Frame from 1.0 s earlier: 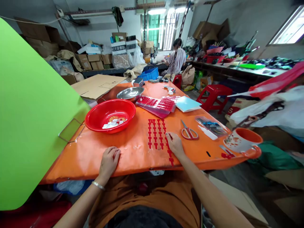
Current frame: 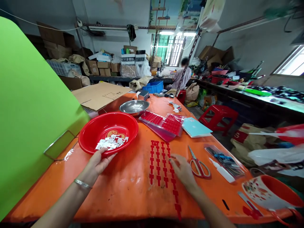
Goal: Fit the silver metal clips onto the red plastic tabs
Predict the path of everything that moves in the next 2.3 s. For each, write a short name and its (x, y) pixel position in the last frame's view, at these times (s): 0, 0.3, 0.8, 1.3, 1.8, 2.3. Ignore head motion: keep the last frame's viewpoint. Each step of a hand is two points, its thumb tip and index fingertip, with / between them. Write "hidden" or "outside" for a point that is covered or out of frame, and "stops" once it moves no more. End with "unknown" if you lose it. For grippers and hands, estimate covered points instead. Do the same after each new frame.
large red plastic basin: (109, 133) (102, 133) (101, 131) stops
full sheet of red plastic tabs: (172, 124) (172, 124) (173, 124) (161, 169) (162, 171) (164, 180)
left hand: (108, 148)/(108, 143) (92, 150)/(92, 146) (115, 161)/(116, 161) (141, 174)/(144, 172) (151, 210)/(155, 191) (152, 222)/(156, 204)
right hand: (171, 158)/(170, 155) (177, 137)/(175, 131) (185, 125)/(181, 124) (181, 203)/(171, 194) (168, 189)/(166, 175) (168, 196)/(165, 182)

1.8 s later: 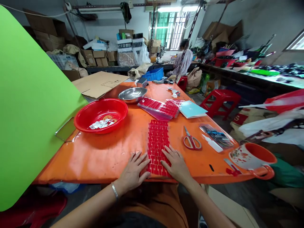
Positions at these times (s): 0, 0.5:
full sheet of red plastic tabs: (158, 147) (160, 153)
left hand: (148, 174)/(151, 160) (149, 181)/(153, 169)

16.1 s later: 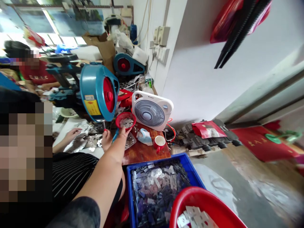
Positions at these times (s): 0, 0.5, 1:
small red basket of white pieces: (126, 121) (144, 163) outside
left hand: (124, 123)/(125, 123) (142, 171)/(141, 169) outside

